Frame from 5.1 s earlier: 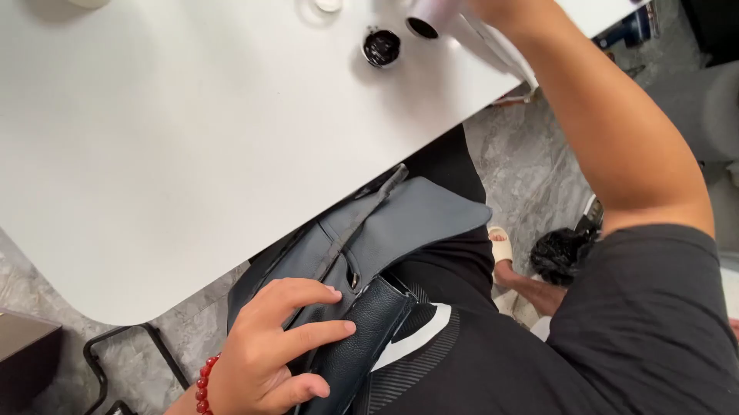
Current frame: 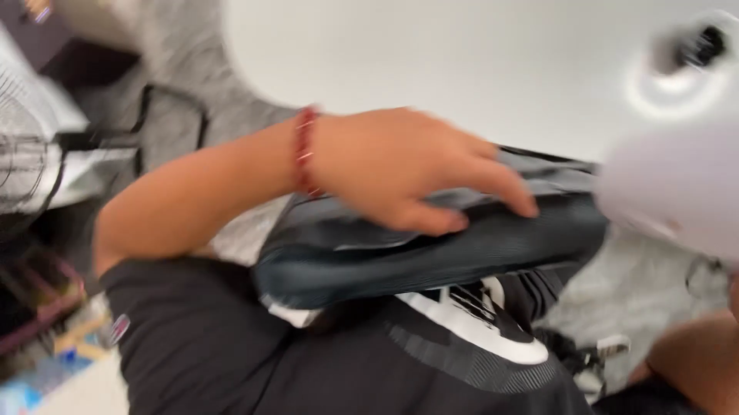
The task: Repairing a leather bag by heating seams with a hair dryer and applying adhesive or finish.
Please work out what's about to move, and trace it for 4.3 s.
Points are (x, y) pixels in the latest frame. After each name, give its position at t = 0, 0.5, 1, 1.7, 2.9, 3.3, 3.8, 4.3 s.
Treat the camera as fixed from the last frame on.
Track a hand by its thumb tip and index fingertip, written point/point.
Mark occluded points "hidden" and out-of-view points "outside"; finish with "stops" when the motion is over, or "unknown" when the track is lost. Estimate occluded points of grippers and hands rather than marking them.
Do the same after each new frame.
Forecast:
dark gray leather bag: (433, 242) (416, 230) (428, 220) (420, 224) (401, 229) (406, 227) (399, 235) (400, 240)
pink and white hair dryer: hidden hidden (735, 118) outside (695, 204) outside outside (715, 163)
left hand: (453, 224)/(518, 198) (434, 192)/(482, 184) (444, 184)/(480, 161) (369, 208)/(407, 138) (307, 235)/(304, 188) (294, 243)/(325, 177) (317, 255)/(330, 197) (316, 252)/(320, 192)

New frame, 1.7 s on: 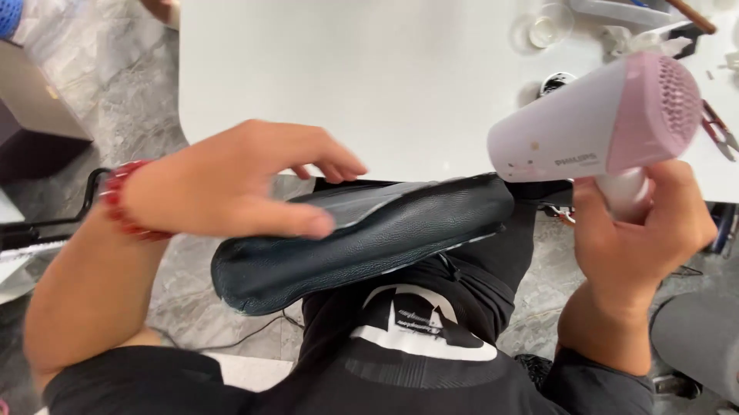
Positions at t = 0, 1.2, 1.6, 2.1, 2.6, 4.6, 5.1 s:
dark gray leather bag: (369, 236) (361, 250) (366, 248) (361, 256) (362, 260) (388, 258) (391, 264)
pink and white hair dryer: (600, 124) (584, 193) (637, 168) (625, 163) (577, 157) hidden hidden
left hand: (323, 228)/(350, 169) (276, 265)/(269, 224) (265, 275)/(287, 213) (288, 285)/(293, 229) (286, 280)/(284, 225) (263, 315)/(293, 271) (269, 305)/(290, 283)
right hand: (590, 177)/(627, 165) (628, 201)/(659, 194) (644, 197)/(679, 185) (606, 192)/(651, 172) (602, 189)/(640, 168) unknown

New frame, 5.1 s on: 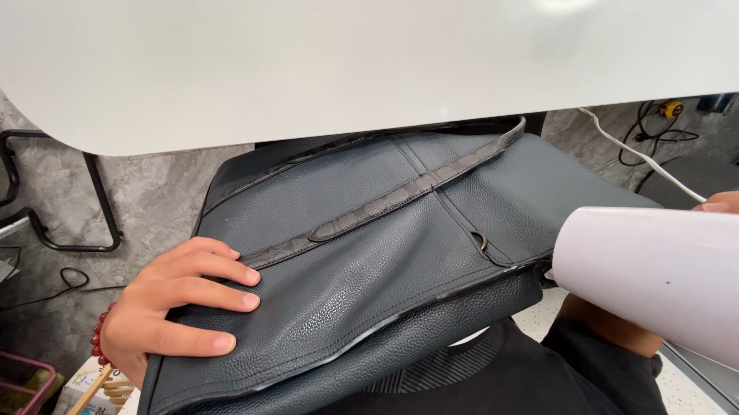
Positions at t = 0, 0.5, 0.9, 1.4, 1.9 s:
dark gray leather bag: (358, 265) (362, 266) (353, 266) (346, 277) (324, 278)
pink and white hair dryer: hidden (668, 315) (661, 294) (604, 258) (573, 260)
left hand: (207, 370)/(228, 334) (203, 381)/(224, 347) (206, 360)/(226, 332) (200, 391)/(228, 322) (203, 375)/(214, 310)

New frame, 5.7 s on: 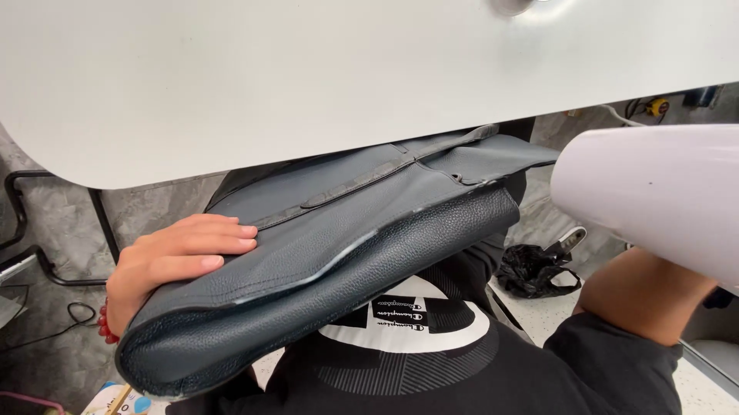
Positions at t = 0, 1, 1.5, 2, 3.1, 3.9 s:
pink and white hair dryer: (658, 196) (653, 286) (657, 317) (660, 342) (639, 283) (608, 257)
left hand: (213, 315)/(214, 252) (172, 341)/(213, 283) (145, 327)/(206, 300) (143, 325)/(208, 305) (166, 328)/(214, 317) (184, 327)/(212, 324)
right hand: (667, 237)/(705, 248) (667, 222)/(678, 280) unknown

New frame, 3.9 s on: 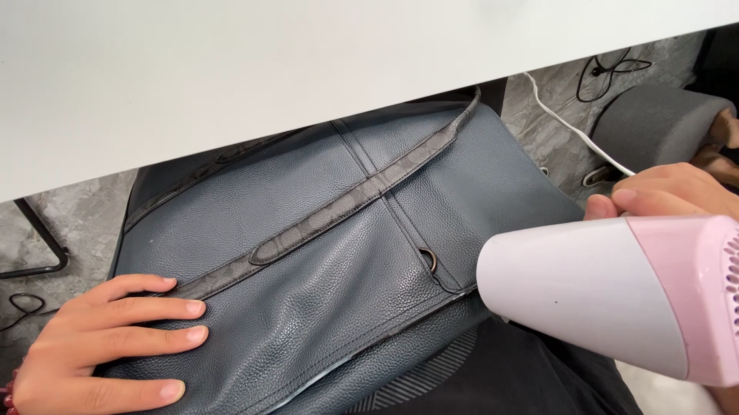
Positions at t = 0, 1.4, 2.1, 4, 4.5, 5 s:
dark gray leather bag: (312, 265) (311, 267) (302, 268) (277, 271) (263, 286) (257, 287)
pink and white hair dryer: (624, 290) (636, 357) (617, 377) hidden hidden (569, 159)
left hand: (141, 395)/(177, 380) (152, 410)/(187, 390) (153, 402)/(196, 377) (100, 387)/(136, 365) outside/(125, 352) outside/(130, 358)
right hand: (592, 211)/(629, 191) (583, 307)/(579, 253) (508, 327)/(549, 307) unknown

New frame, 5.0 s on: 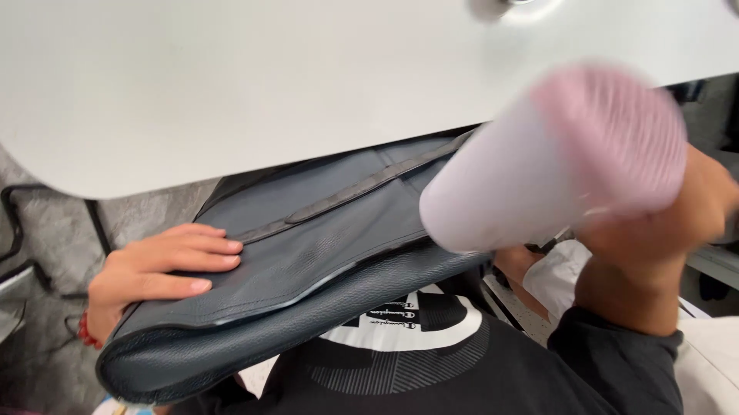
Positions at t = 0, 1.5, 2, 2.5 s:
dark gray leather bag: (306, 259) (306, 235) (325, 243) (333, 251)
left hand: (188, 346)/(211, 294) (215, 300)/(207, 238) (208, 306)/(212, 248) (183, 330)/(208, 273)

